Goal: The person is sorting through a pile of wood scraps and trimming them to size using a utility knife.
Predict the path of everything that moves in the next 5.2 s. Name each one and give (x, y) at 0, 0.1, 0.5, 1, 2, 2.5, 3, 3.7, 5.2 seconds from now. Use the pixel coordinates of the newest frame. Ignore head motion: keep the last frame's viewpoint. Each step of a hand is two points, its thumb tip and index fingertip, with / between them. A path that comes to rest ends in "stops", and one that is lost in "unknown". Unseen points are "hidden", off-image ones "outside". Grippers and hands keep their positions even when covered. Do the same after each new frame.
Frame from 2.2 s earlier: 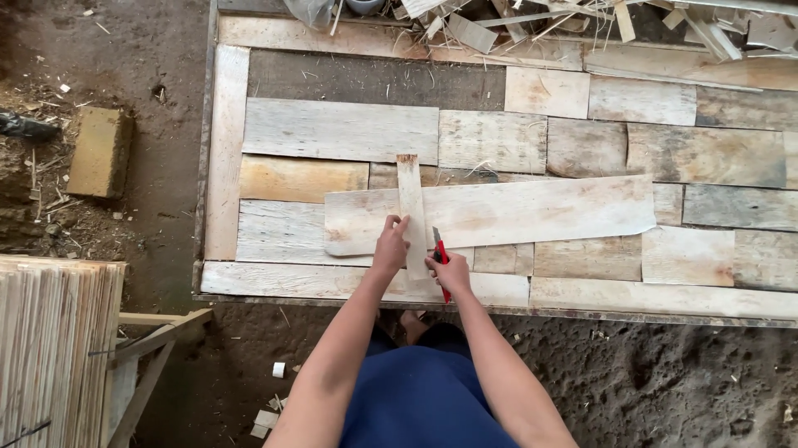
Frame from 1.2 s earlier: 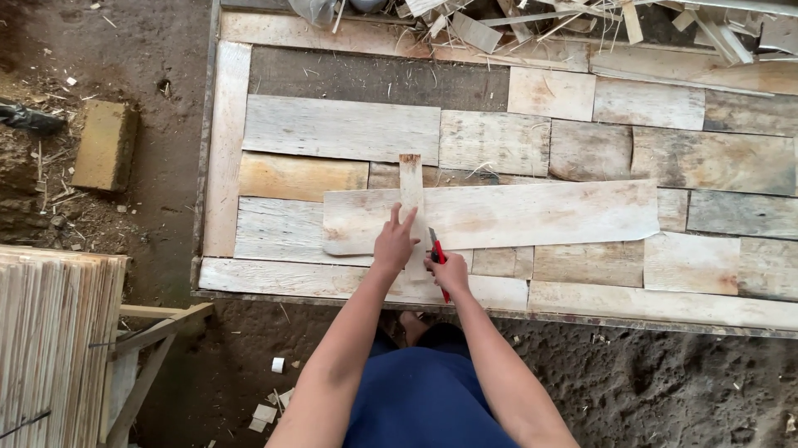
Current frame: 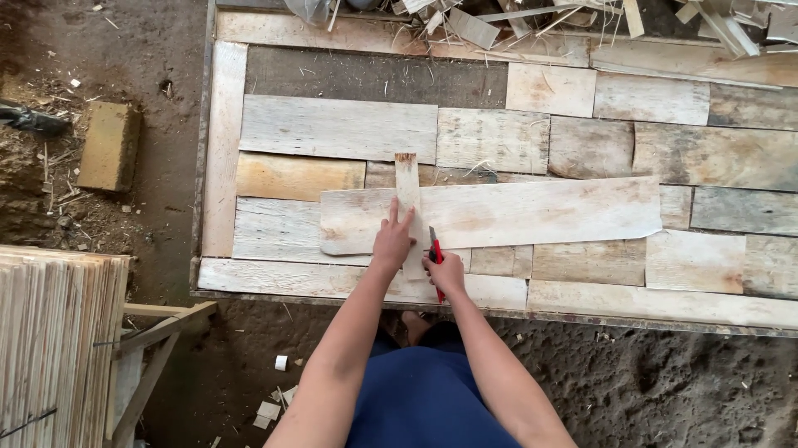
red utility knife: (436, 254) (436, 253) (436, 254) (434, 251) (443, 232) (425, 201) (421, 198) (423, 249) (423, 203)
right hand: (422, 260)/(424, 257) (422, 261)/(425, 257) (422, 262)/(424, 258) (421, 261)/(423, 259) (429, 238)/(434, 240) (417, 207)/(426, 215) (412, 206)/(422, 212) (414, 255)/(424, 264) (416, 208)/(425, 216)

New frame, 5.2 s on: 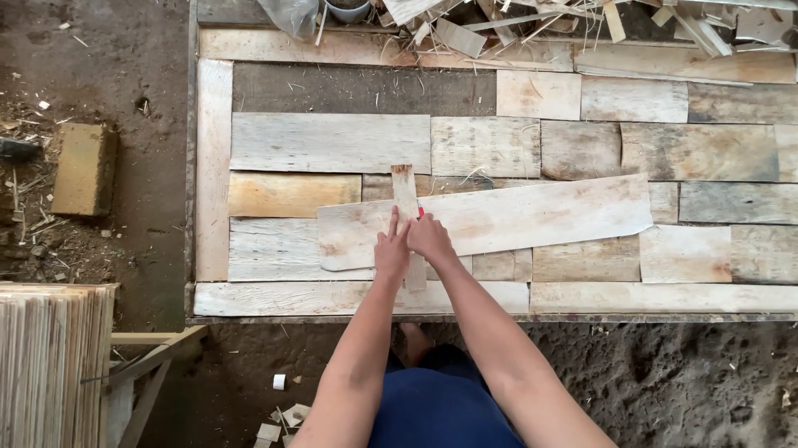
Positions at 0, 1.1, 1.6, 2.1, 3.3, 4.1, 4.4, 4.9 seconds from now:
red utility knife: (421, 215) (427, 238) (417, 208) (418, 211) (428, 240) (421, 206) (419, 206) (423, 240)
right hand: (415, 221)/(424, 228) (422, 243)/(429, 252) (411, 216)/(421, 222) (412, 222)/(422, 226) (421, 248)/(430, 254) (415, 213)/(424, 219) (413, 213)/(422, 220) (415, 247)/(425, 251)

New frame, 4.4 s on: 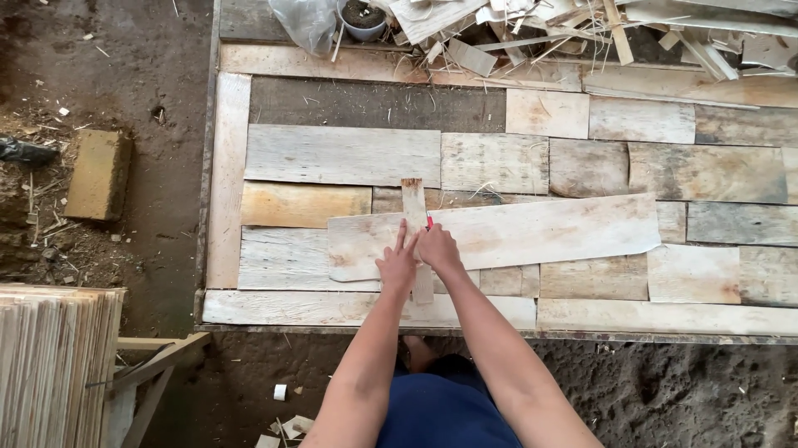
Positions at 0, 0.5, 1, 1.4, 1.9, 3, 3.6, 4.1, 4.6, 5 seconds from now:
red utility knife: (430, 223) (432, 255) (439, 298) (424, 279) (507, 278) (557, 292) (540, 292) stops
narrow wood strip with a brown tip: (418, 240) (418, 240) (418, 240) (419, 243) (510, 240) (603, 285) (593, 290) stops
long pale veneer sheet: (496, 236) (496, 236) (496, 236) (496, 236) (496, 236) (490, 235) (496, 231) (588, 214) (661, 213) (645, 189)
left hand: (417, 261)/(418, 233) (416, 263)/(418, 233) (417, 266)/(416, 234) (401, 265)/(398, 241) (401, 239)/(400, 219) (409, 227)/(411, 216) (427, 191)/(417, 217) (416, 177)/(408, 203) (407, 189)/(399, 211) (389, 185)/(380, 204)
right hand: (424, 229)/(432, 237) (425, 263)/(434, 268) (430, 304)/(441, 307) (409, 301)/(437, 283) (481, 285)/(501, 279) (535, 293)/(542, 297) (505, 254)/(506, 248) (510, 250)/(524, 250) (504, 248)/(526, 247) (550, 216)/(574, 224)

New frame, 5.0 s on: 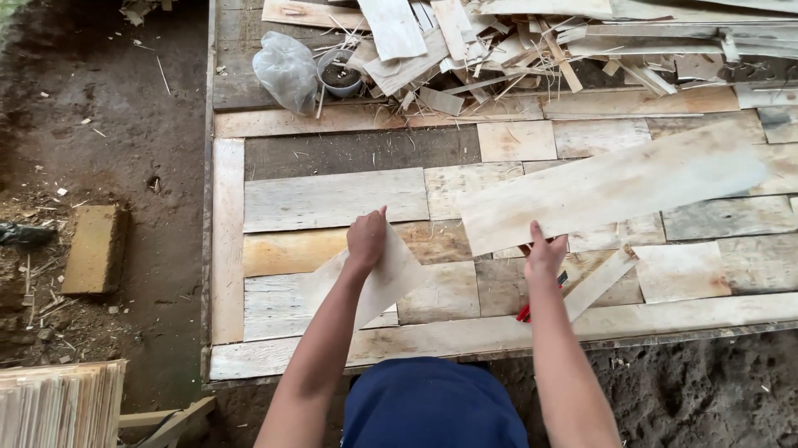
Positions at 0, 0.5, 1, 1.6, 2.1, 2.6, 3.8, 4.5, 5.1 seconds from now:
red utility knife: (539, 301) (539, 301) (539, 301) (542, 290) (478, 271) (458, 262) (461, 293) (464, 299) (467, 297)
long pale veneer sheet: (611, 187) (568, 188) stops
short pale veneer piece: (363, 276) (358, 285) (308, 292) (316, 291) (379, 270) (409, 256) (405, 269) (411, 279) (411, 274)
left hand: (386, 209)/(379, 229) (352, 214)/(347, 233) (346, 236)/(349, 218) (346, 235)/(343, 222) (341, 211)/(338, 194) (367, 208)/(376, 207) (385, 256)/(368, 234) (387, 275)/(372, 244) (390, 269)/(378, 244)
right hand: (535, 221)/(557, 227) (518, 246)/(524, 246) (480, 261)/(479, 258) (531, 291)/(553, 290) (470, 258)/(471, 256) (435, 250)/(445, 252) (439, 288)/(447, 283) (445, 296)/(449, 292) (449, 293)/(452, 289)

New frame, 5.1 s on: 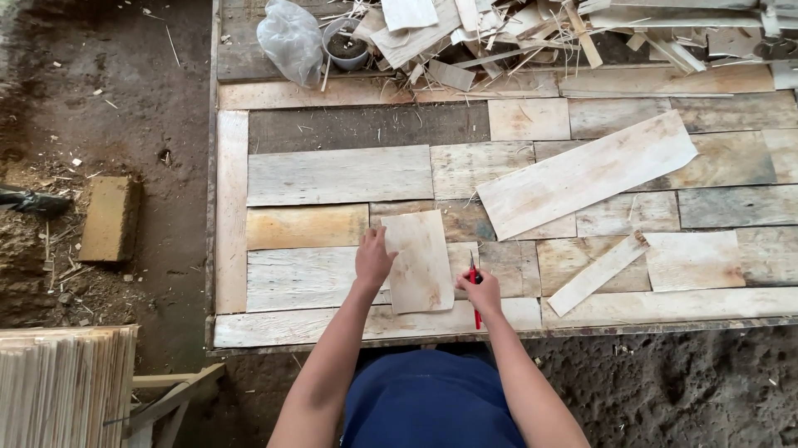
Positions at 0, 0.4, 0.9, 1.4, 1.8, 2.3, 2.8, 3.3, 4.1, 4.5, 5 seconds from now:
red utility knife: (475, 286) (471, 290) (493, 276) (567, 282) (578, 301) (582, 297) (463, 271) (456, 277) (459, 280) stops
narrow wood strip with a brown tip: (598, 274) (598, 274) (598, 274) (598, 274) (608, 265) (624, 257) (444, 225) (433, 239) (428, 239) stops
short pale veneer piece: (418, 261) (418, 258) (432, 263) (402, 255) (400, 254) (400, 253) (392, 252) stops
left hand: (397, 255)/(386, 230) (410, 268)/(406, 241) (440, 247)/(446, 225) (413, 236)/(409, 228) (404, 234)/(401, 226) (419, 265)/(423, 240) (418, 267)/(420, 235) (429, 259)/(424, 227) (429, 263)/(424, 231) stops
right hand: (456, 281)/(460, 277) (453, 292)/(461, 288) (473, 270)/(475, 263) (545, 271)/(559, 273) (553, 287)/(583, 297) (562, 279)/(584, 291) (440, 275)/(461, 259) (442, 277)/(448, 269) (442, 284)/(448, 281) stops

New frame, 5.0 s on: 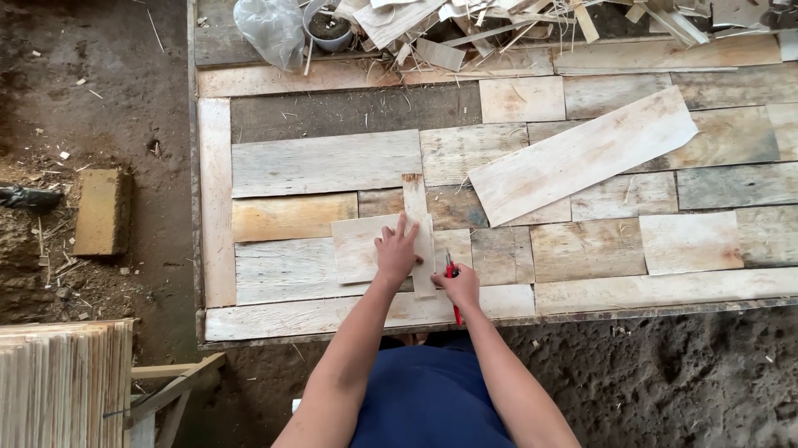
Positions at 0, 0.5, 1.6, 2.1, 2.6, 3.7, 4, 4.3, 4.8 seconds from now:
red utility knife: (451, 277) (453, 278) (435, 228) (430, 227) (435, 248) (430, 222) (428, 222) (428, 225) (434, 261)
right hand: (432, 279)/(442, 277) (435, 280)/(443, 278) (433, 237)/(438, 241) (422, 236)/(431, 241) (428, 255)/(437, 262) (425, 228)/(434, 237) (422, 229)/(433, 238) (423, 232)/(432, 238) (426, 271)/(436, 277)

